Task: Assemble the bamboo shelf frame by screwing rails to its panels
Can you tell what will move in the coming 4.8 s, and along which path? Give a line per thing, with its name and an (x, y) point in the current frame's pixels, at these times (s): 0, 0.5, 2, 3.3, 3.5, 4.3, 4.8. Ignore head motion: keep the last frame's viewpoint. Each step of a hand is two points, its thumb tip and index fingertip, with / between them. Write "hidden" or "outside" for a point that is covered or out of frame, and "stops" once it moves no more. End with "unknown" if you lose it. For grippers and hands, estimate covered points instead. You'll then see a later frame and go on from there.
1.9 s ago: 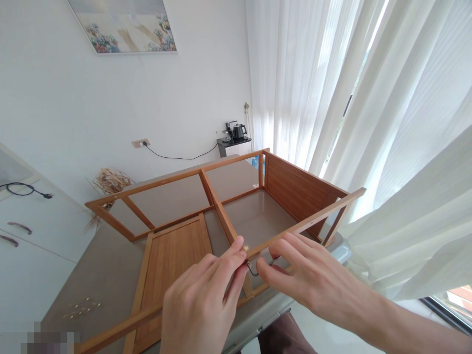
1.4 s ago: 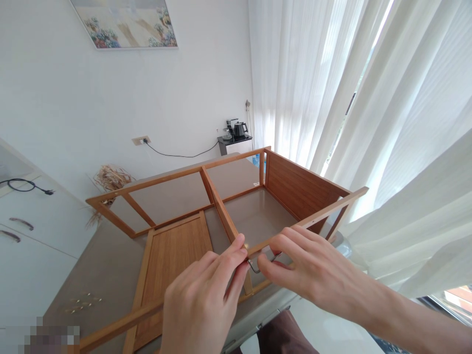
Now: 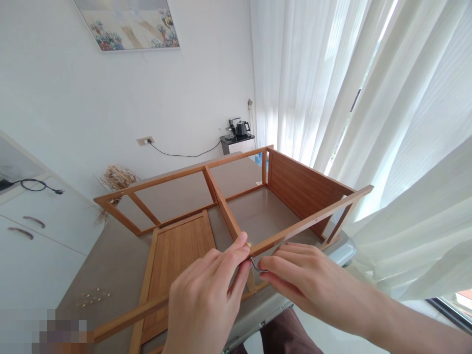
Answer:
right hand: (266, 277)/(268, 281) (277, 275)/(263, 272) (294, 265)/(268, 260) (282, 271)/(267, 269) (284, 270)/(267, 268) (284, 275)/(268, 270) (280, 272)/(265, 270)

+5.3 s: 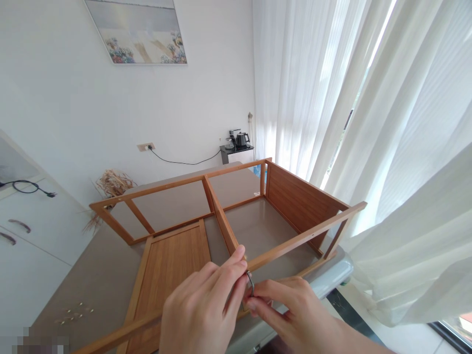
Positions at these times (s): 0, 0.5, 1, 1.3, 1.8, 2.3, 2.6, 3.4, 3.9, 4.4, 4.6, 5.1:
right hand: (252, 304)/(254, 311) (262, 303)/(255, 300) (271, 290)/(262, 288) (273, 290)/(276, 302) (251, 304)/(256, 313) (262, 299)/(256, 296) (262, 294)/(254, 292) (269, 289)/(263, 291) (269, 289)/(263, 293) (274, 289)/(283, 307) (278, 287)/(283, 301) (265, 293)/(275, 309)

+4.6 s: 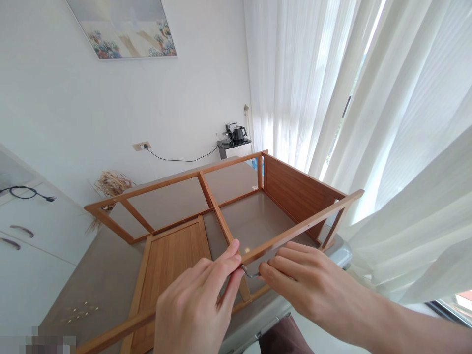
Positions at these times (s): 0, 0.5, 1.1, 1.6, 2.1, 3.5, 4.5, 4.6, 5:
metal hex key: (249, 274) (248, 276) (246, 275) (249, 280) (248, 276) (250, 284) (247, 272) stops
right hand: (271, 279)/(278, 292) (258, 286)/(270, 300) (247, 294)/(253, 307) (259, 294)/(253, 290) (264, 283)/(259, 284) (249, 300)/(248, 307) (257, 285)/(268, 304) (256, 286)/(268, 306) (241, 297)/(243, 314)

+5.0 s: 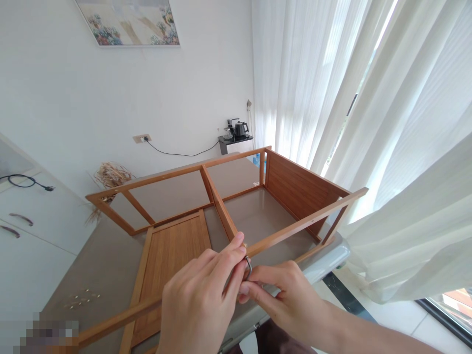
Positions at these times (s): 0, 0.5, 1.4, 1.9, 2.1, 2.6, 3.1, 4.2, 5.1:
metal hex key: (249, 267) (252, 269) (252, 266) (252, 267) (252, 267) (252, 279) (251, 267) stops
right hand: (245, 288)/(247, 304) (257, 283)/(260, 293) (261, 277)/(263, 287) (261, 277)/(268, 287) (255, 279)/(263, 295) (258, 293)/(257, 300) (258, 280)/(256, 282) (261, 280)/(271, 300) (253, 278)/(266, 300)

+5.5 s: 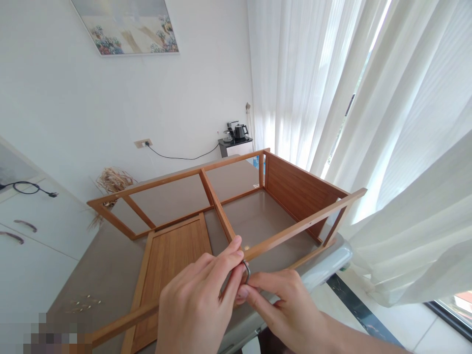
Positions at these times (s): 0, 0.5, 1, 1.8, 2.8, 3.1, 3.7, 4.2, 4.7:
metal hex key: (248, 270) (252, 270) (248, 271) (248, 271) (248, 272) (244, 282) (250, 272) stops
left hand: (235, 265)/(242, 260) (237, 265)/(241, 259) (235, 266)/(242, 258) (236, 265)/(240, 242) (234, 265)/(244, 249) stops
right hand: (243, 292)/(242, 309) (262, 285)/(251, 282) (263, 282)/(252, 282) (259, 283)/(248, 281) (244, 289)/(244, 300) (244, 301)/(244, 306) (260, 281)/(250, 279) (263, 275)/(255, 278) (252, 284)/(248, 294)

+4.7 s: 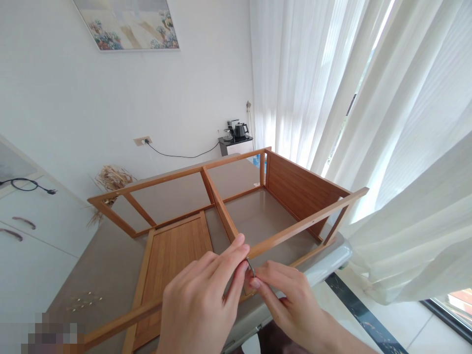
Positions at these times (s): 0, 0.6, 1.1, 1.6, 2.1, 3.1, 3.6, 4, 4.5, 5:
right hand: (255, 281)/(251, 290) (257, 281)/(252, 289) (260, 283)/(251, 282) (263, 275)/(254, 275) (268, 273)/(262, 277) (267, 274)/(265, 285) (270, 273)/(265, 282) (271, 272)/(270, 284) (274, 268)/(280, 281) (266, 276)/(267, 288)

